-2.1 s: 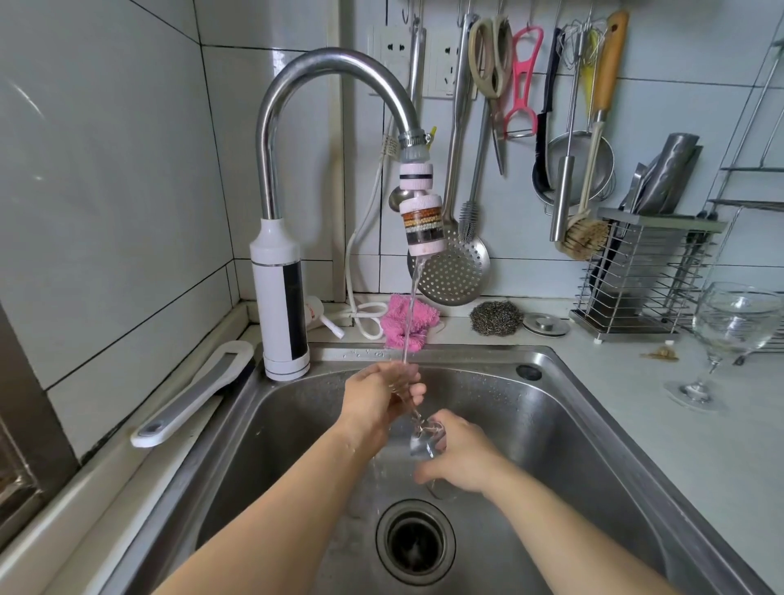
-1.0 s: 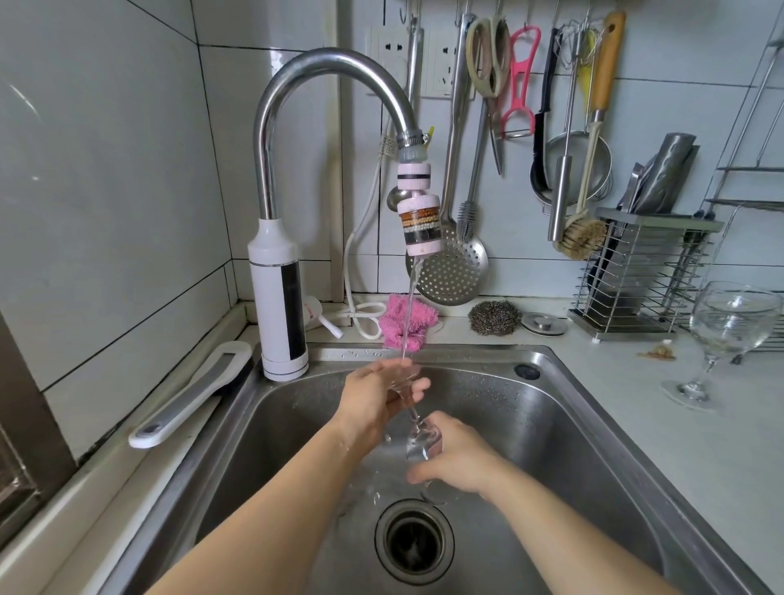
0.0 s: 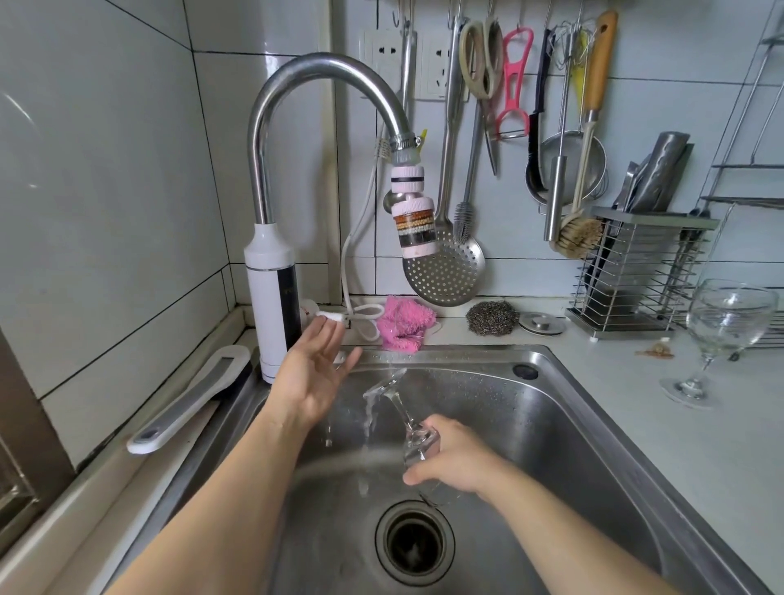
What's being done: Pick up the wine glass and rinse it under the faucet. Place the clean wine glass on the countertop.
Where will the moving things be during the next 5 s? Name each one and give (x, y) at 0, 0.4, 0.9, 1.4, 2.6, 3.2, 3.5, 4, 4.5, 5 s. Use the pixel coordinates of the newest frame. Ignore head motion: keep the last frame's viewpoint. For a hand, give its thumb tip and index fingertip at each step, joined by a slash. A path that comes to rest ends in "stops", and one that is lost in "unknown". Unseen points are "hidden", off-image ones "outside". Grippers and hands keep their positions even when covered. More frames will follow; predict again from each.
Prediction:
clear wine glass: (416, 436) (419, 434) (424, 430) (526, 368) outside outside outside outside stops
clear wine glass: (719, 337) (719, 337) (719, 337) (719, 337) (719, 337) (719, 337) (719, 337) (719, 337) (707, 332) (527, 380)
left hand: (334, 333)/(329, 319) (420, 383)/(419, 369) (412, 371)/(412, 364) (472, 391)/(476, 391) (606, 475)/(594, 486) (604, 474)/(594, 484) (603, 473)/(593, 483) (595, 466)/(593, 475) (594, 461)/(587, 469) (560, 395)/(523, 343)
right hand: (402, 480)/(416, 442) (401, 475)/(421, 439) (410, 485)/(421, 428) (508, 370)/(530, 312) outside outside (781, 385)/(782, 315) (707, 316)/(731, 265) (697, 325)/(693, 277) (524, 367)/(501, 301)

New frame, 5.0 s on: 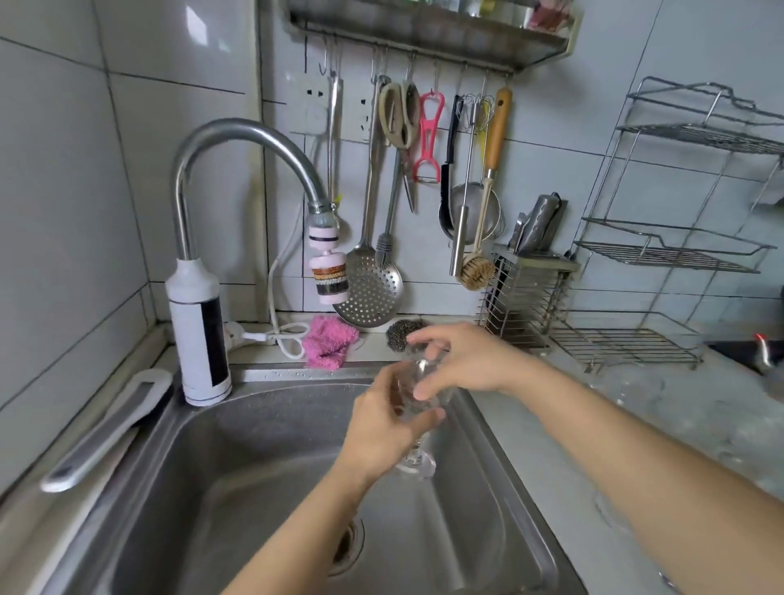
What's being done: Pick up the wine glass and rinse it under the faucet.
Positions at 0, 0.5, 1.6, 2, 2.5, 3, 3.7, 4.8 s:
clear wine glass: (420, 405) (319, 418) (341, 427) (341, 426) (341, 426) (339, 414) (343, 408) (342, 408)
left hand: (442, 418)/(420, 374) (321, 450)/(313, 398) (260, 348)/(268, 350) (255, 352)/(259, 350) (255, 354)/(265, 354) (344, 427)/(341, 430) (334, 427)/(328, 418) (338, 432)/(333, 427)
right hand: (414, 399)/(404, 339) (300, 440)/(327, 401) (314, 435)/(352, 395) (312, 436)/(351, 396) (312, 435)/(351, 397) (316, 441)/(353, 387) (346, 430)/(352, 424) (358, 418)/(367, 425)

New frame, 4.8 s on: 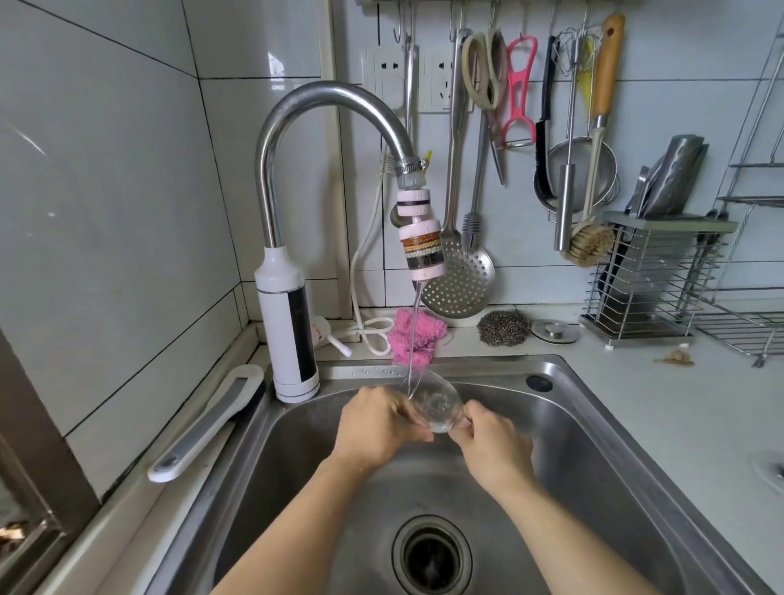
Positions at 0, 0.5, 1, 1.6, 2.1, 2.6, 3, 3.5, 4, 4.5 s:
left hand: (434, 434)/(429, 428) (424, 426)/(426, 420) (425, 451)/(439, 436) (427, 428)/(416, 421) (418, 434)/(427, 424) (441, 455)/(442, 445) (431, 455)/(441, 446) (433, 439)/(424, 429) (430, 441)/(428, 429) (440, 462)/(445, 448)

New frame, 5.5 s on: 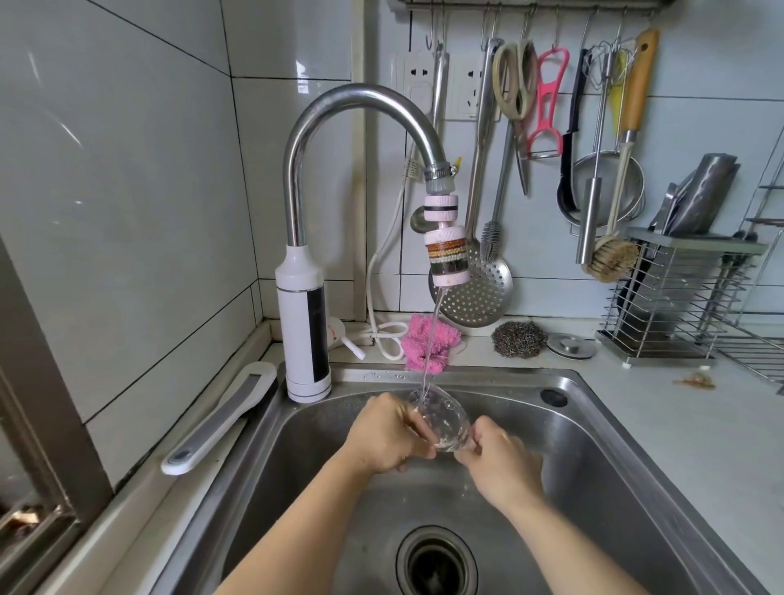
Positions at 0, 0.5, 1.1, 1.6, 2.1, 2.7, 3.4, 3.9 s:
left hand: (431, 451)/(435, 445) (453, 455)/(456, 444) (443, 432)/(433, 426) (448, 441)/(446, 440) (450, 437)/(449, 439) (445, 438)/(436, 435) (446, 451)/(440, 444) (444, 455)/(438, 443)

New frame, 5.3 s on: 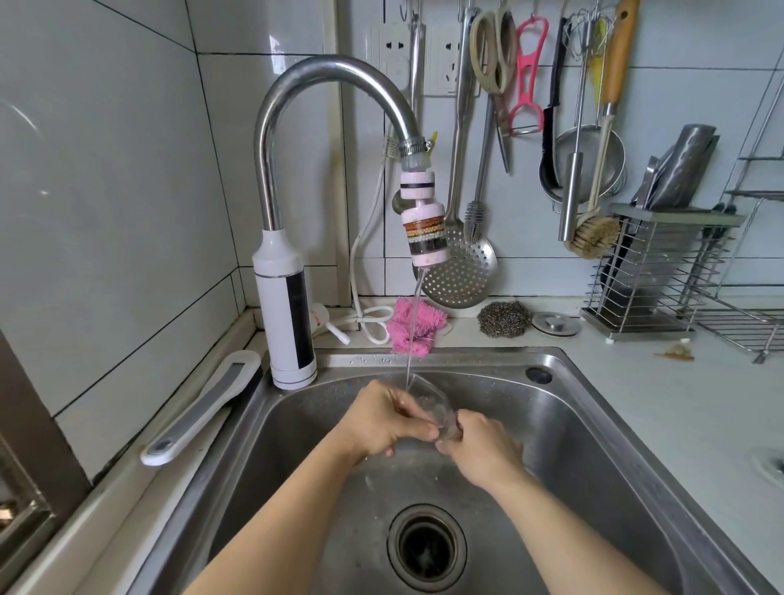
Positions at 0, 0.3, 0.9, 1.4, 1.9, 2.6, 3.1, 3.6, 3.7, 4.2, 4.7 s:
clear wine glass: (434, 410) (435, 415) (432, 416) (420, 405) (411, 401) (409, 401) (415, 405) (431, 401) (434, 401) (439, 400) (433, 406)
left hand: (437, 436)/(431, 430) (443, 437)/(449, 405) (440, 420)/(422, 419) (459, 394)/(414, 360) (431, 365)/(401, 353) (427, 367)/(397, 374) (416, 354)/(402, 373) (403, 388)/(421, 393) (410, 390)/(430, 391) (412, 395)/(427, 396) (409, 385)/(424, 391)
right hand: (438, 434)/(452, 435) (443, 437)/(450, 432) (434, 450)/(446, 436) (415, 447)/(408, 446) (415, 450)/(410, 441) (405, 445)/(412, 433) (419, 447)/(421, 436) (443, 425)/(449, 427) (445, 424)/(457, 423) (454, 420)/(463, 415) (426, 443)/(433, 415)

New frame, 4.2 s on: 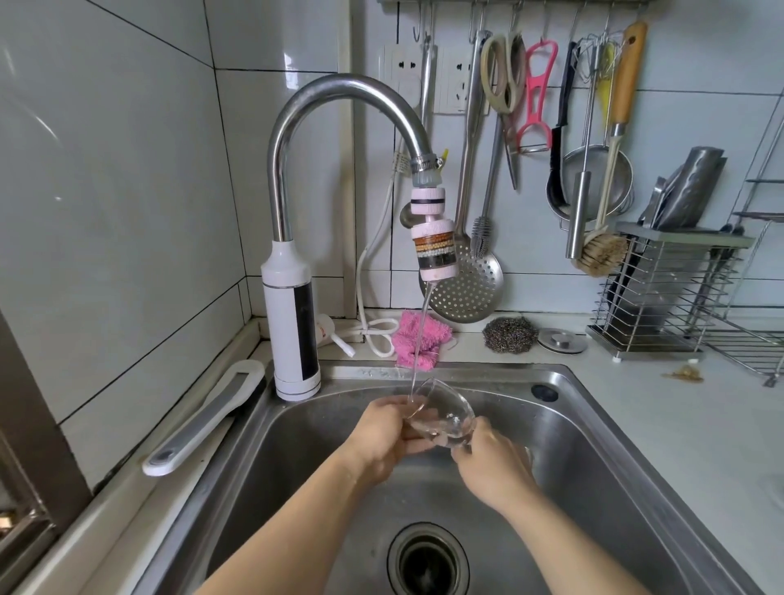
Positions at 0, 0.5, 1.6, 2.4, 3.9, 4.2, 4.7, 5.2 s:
clear wine glass: (443, 416) (437, 421) (438, 433) (436, 426) (421, 419) (418, 417) (414, 430) (422, 413)
left hand: (416, 410)/(432, 411) (413, 400)/(428, 406) (412, 425)/(430, 424) (408, 422)/(427, 435) (452, 398)/(415, 360) (440, 378)/(405, 379) (403, 370)/(397, 389) (460, 406)/(414, 361)
right hand: (458, 437)/(468, 431) (430, 460)/(438, 431) (432, 470)/(459, 447) (446, 459)/(461, 439) (418, 466)/(413, 458) (416, 457)/(414, 459) (413, 477)/(412, 473) (419, 464)/(428, 458)

